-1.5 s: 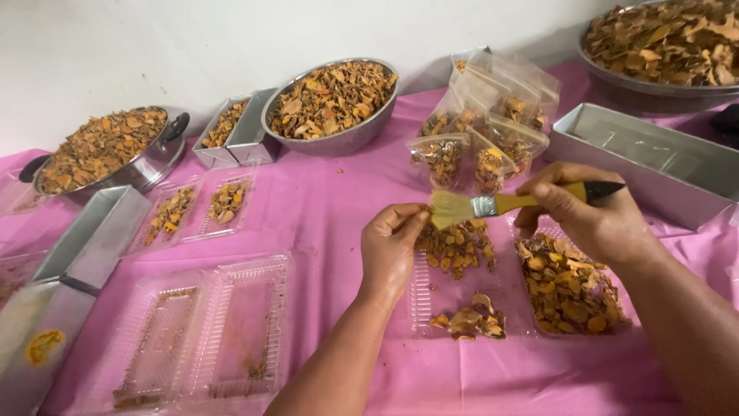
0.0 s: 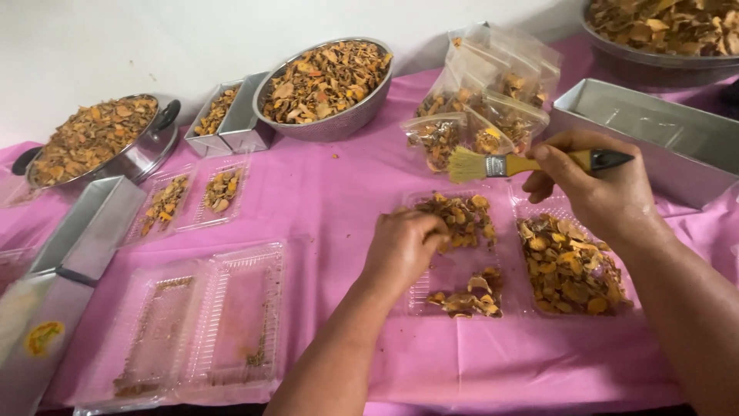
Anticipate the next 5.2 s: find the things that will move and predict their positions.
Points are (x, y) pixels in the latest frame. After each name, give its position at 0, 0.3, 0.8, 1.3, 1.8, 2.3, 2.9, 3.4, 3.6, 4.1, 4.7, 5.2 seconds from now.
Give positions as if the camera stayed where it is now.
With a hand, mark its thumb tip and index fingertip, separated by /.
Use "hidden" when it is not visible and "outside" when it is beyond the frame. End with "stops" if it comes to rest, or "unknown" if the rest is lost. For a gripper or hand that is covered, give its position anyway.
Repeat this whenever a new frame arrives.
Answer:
yellow-handled paintbrush: (535, 163) (499, 198) (529, 165) (531, 164) (528, 168) (526, 171) (525, 172) (517, 192) (522, 186) (512, 196) (518, 183) (520, 177)
left hand: (447, 237)/(445, 233) (420, 201)/(423, 198) (446, 217)/(445, 214) (442, 236)/(454, 214) (432, 238)/(445, 229) (430, 233)/(445, 221) (428, 237)/(444, 238) (437, 219)/(434, 188) (430, 220)/(432, 186) (426, 216)/(425, 183) (432, 212)/(416, 182) (431, 207)/(414, 179)
right hand: (534, 151)/(528, 159) (505, 190)/(500, 194) (531, 156)/(525, 162) (529, 154)/(526, 164) (524, 157)/(523, 169) (522, 160)/(522, 169) (523, 161)/(521, 168) (518, 178)/(514, 185) (520, 176)/(516, 185) (513, 185)/(509, 190) (521, 183)/(516, 183) (520, 186)/(513, 178)

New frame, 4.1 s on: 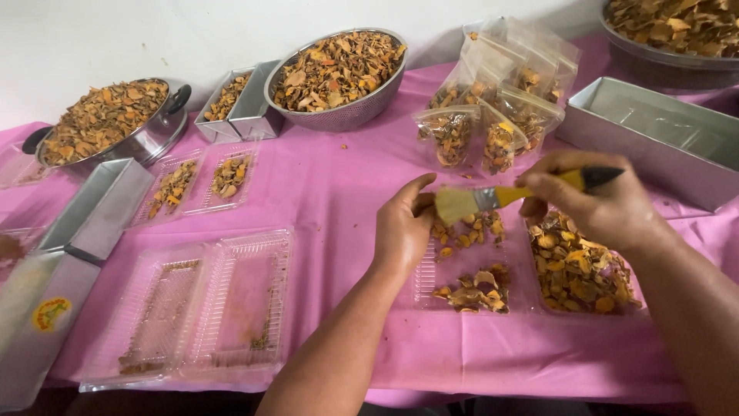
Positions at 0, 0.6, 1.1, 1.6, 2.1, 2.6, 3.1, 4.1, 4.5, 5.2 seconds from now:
yellow-handled paintbrush: (523, 192) (531, 179) (533, 173) (518, 184) (555, 152) (556, 151) (553, 154) (557, 153) (556, 155) (554, 158)
left hand: (435, 210)/(435, 176) (441, 206)/(426, 176) (440, 201)/(424, 173) (437, 201)/(424, 175) (495, 276)/(509, 261) (461, 260)/(475, 240) (460, 247)/(469, 238) (448, 240)/(456, 233) (460, 255)/(487, 246) (456, 261)/(483, 262)
right hand: (525, 181)/(521, 186) (534, 179)/(528, 179) (533, 182)/(525, 173) (524, 188)/(516, 176) (552, 152)/(549, 148) (552, 153)/(548, 150) (549, 154)/(545, 152) (552, 153)/(549, 151) (551, 154)/(548, 153) (547, 157)/(545, 156)

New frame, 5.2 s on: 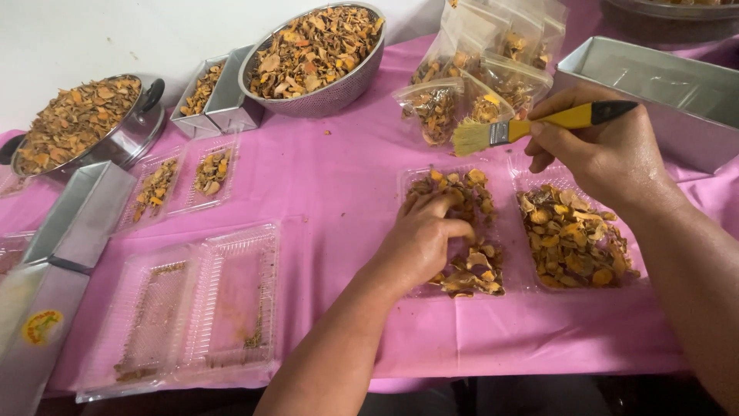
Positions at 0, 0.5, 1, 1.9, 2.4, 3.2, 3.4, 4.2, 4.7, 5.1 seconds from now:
yellow-handled paintbrush: (538, 126) (535, 128) (536, 130) (537, 130) (535, 130) (533, 131) (532, 132) (529, 139) (522, 148) (536, 132)
left hand: (445, 241)/(473, 240) (437, 242)/(477, 241) (442, 240)/(466, 249) (424, 226)/(441, 215) (434, 229)/(449, 212) (444, 231)/(447, 220) (432, 235)/(444, 230) (433, 194)/(423, 164) (426, 191)/(415, 161) (433, 191)/(416, 158)
right hand: (531, 125)/(529, 124) (530, 128)/(526, 126) (530, 129)/(527, 127) (530, 129)/(524, 127) (529, 132)/(524, 128) (527, 132)/(523, 130) (525, 134)/(522, 130) (526, 143)/(519, 138) (520, 147)/(513, 145) (536, 130)/(530, 133)

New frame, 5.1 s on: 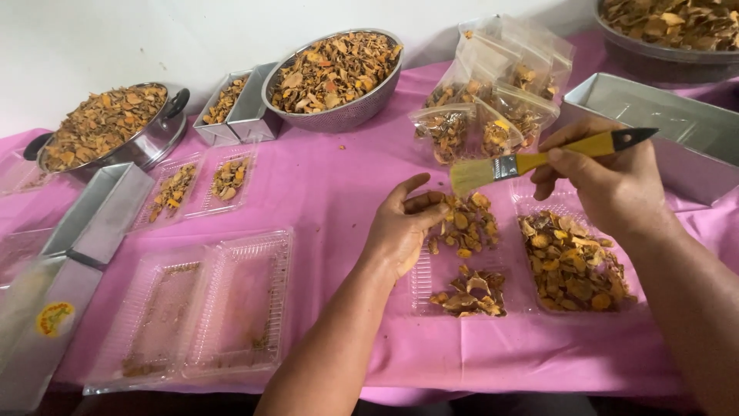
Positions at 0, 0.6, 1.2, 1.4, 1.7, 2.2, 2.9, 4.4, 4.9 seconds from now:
yellow-handled paintbrush: (546, 159) (543, 158) (533, 187) (587, 137) (575, 146) (569, 147) (565, 148) (567, 155) (562, 160)
dried turmeric slice: (448, 205) (442, 202) (437, 191) (476, 220) hidden hidden hidden hidden hidden
left hand: (444, 209)/(428, 176) (438, 207)/(412, 171) (430, 198)/(413, 175) (467, 227)/(463, 178) (495, 282)/(530, 255) (457, 242)/(474, 228) (452, 227)/(464, 216) (473, 239)/(485, 228) (457, 225)/(457, 220)
right hand: (546, 158)/(541, 159) (538, 163)/(534, 159) (538, 173)/(530, 179) (592, 136)/(590, 135) (576, 140)/(576, 143) (569, 143)/(568, 143) (566, 141)/(565, 144) (566, 150)/(564, 152) (560, 154)/(559, 155)

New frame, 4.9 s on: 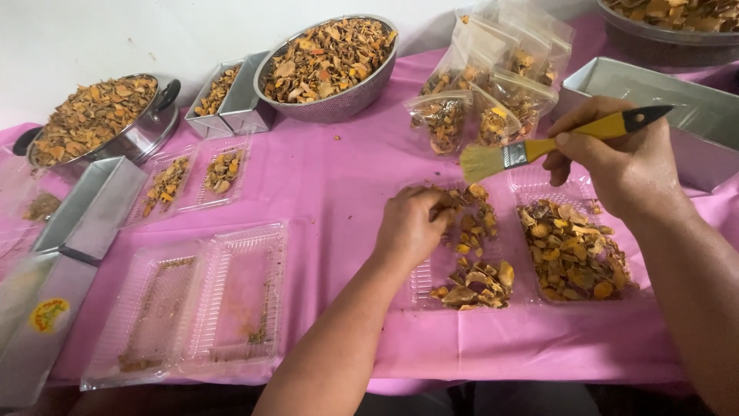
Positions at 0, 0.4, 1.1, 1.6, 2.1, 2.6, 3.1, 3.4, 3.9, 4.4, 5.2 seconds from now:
yellow-handled paintbrush: (558, 144) (548, 144) (575, 125) (566, 131) (561, 134) (545, 142) (545, 143) (559, 136) (553, 140) (550, 140) (534, 180)
left hand: (452, 214)/(453, 208) (440, 208)/(445, 198) (483, 241)/(489, 233) (469, 242)/(475, 223) (461, 214)/(462, 211) (439, 194)/(436, 175) (448, 195)/(447, 188) (502, 270)/(506, 267) (487, 237)/(494, 215) (464, 223)/(471, 211) (446, 199)/(448, 187)
right hand: (555, 138)/(555, 139) (541, 146)/(536, 147) (576, 121)/(577, 122) (566, 125)/(563, 127) (561, 128)/(558, 131) (541, 149)/(534, 153) (543, 142)/(538, 145) (555, 133)/(551, 132) (549, 138)/(542, 138) (545, 137)/(540, 139) (538, 172)/(529, 179)

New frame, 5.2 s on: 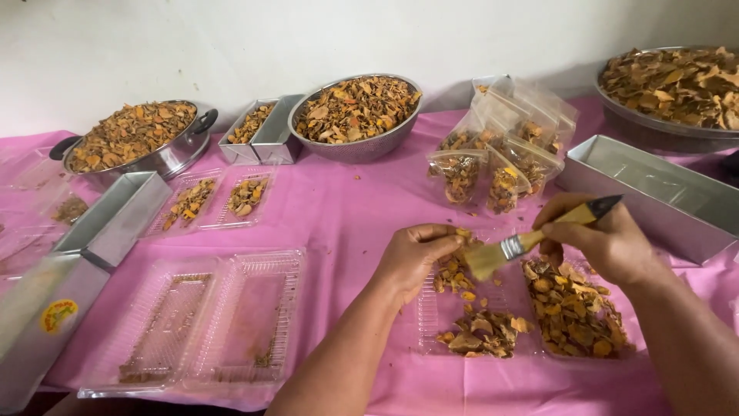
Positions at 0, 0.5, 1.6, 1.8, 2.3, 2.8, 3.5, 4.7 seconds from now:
yellow-handled paintbrush: (543, 235) (544, 235) (562, 199) stops
dried turmeric slice: (463, 235) (454, 226) (513, 298) hidden hidden hidden hidden hidden
left hand: (460, 244)/(462, 233) (452, 235)/(454, 227) (499, 291)/(512, 289) (483, 310)/(523, 312) (477, 299)/(493, 291) (456, 284)/(469, 276) (443, 289)/(444, 286) (451, 263)/(458, 258)
right hand: (547, 228)/(538, 233) (546, 228)/(536, 231) (562, 197)/(560, 199) stops

